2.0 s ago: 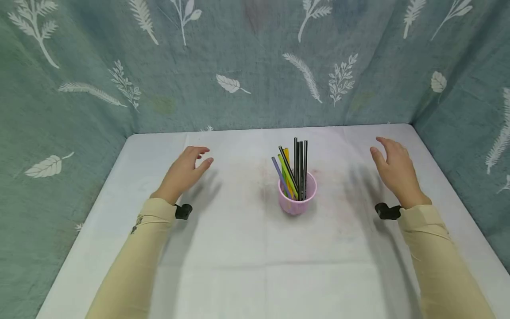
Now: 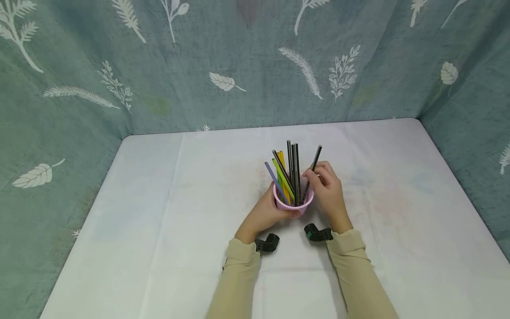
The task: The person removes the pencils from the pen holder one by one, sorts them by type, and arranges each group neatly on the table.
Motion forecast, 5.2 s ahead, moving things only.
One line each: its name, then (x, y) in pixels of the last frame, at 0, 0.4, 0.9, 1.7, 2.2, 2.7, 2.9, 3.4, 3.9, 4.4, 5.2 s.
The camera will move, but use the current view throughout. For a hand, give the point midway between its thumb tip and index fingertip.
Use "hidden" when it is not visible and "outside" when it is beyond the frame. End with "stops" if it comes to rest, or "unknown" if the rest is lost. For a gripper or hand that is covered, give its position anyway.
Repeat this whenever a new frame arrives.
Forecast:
black striped pencil with eraser: (312, 172) (319, 170) (319, 166) (335, 166) (344, 167) (336, 173) (330, 179) (322, 183) (318, 184) stops
right hand: (295, 173) (304, 164) (306, 158) (325, 155) (334, 154) (324, 160) (318, 167) (310, 174) (307, 178) stops

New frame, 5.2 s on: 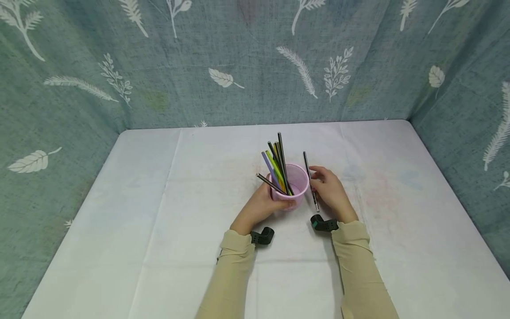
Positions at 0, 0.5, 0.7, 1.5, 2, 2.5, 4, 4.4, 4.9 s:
black striped pencil with eraser: (273, 186) (273, 186) (273, 186) (273, 186) (273, 186) (273, 186) (255, 171) (245, 169) (245, 168)
left hand: (280, 188) (280, 188) (280, 188) (280, 189) (278, 187) (275, 180) (246, 168) (238, 165) (237, 165)
right hand: (300, 173) (299, 166) (300, 164) (280, 173) (280, 179) stops

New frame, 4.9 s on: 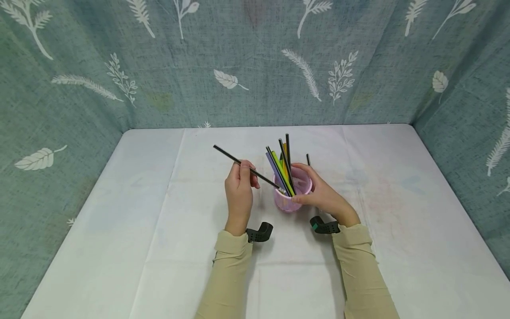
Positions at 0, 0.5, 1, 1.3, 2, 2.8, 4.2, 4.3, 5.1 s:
black striped pencil with eraser: (249, 169) (267, 173) (274, 175) (275, 181) (280, 176) stops
purple pencil: (276, 175) (276, 175) (276, 175) (277, 171) (265, 165) (233, 159) (244, 172) (244, 173) (246, 182)
left hand: (242, 166) (262, 167) (271, 169) (270, 167) (246, 156) (216, 151) (239, 170) (239, 171) (244, 179)

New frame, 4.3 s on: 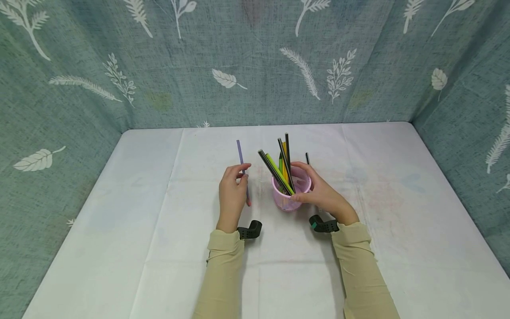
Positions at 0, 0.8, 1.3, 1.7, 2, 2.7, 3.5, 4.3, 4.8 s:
purple pencil: (243, 173) (245, 181) stops
left hand: (238, 170) (243, 178) (245, 181) (247, 179) (252, 176) (258, 168) (262, 166) (270, 169) (273, 170)

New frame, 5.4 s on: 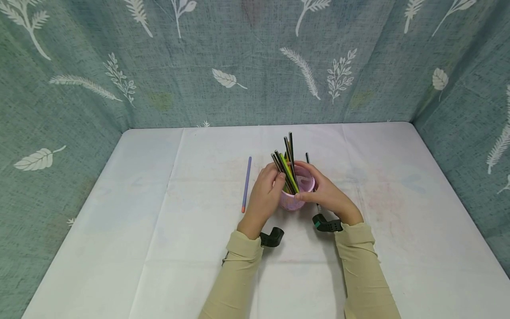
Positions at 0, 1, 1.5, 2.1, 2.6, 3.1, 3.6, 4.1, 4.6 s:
black striped pencil with eraser: hidden (293, 162) (292, 163) (308, 170) (327, 164) (360, 155) (343, 163) (326, 171) (320, 177)
left hand: (275, 172) (287, 178) (284, 181) (286, 180) stops
right hand: (285, 178) (287, 170) (282, 168) (285, 172) (306, 160) (344, 145) (329, 151) (315, 163) (308, 171)

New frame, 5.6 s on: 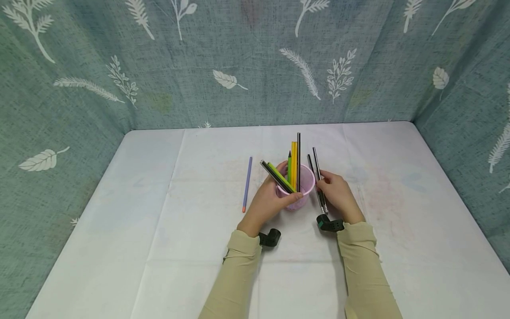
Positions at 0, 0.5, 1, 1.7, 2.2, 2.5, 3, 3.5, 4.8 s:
right hand: (307, 175) (309, 180) (310, 169) (299, 162) (291, 166) (290, 166) unknown

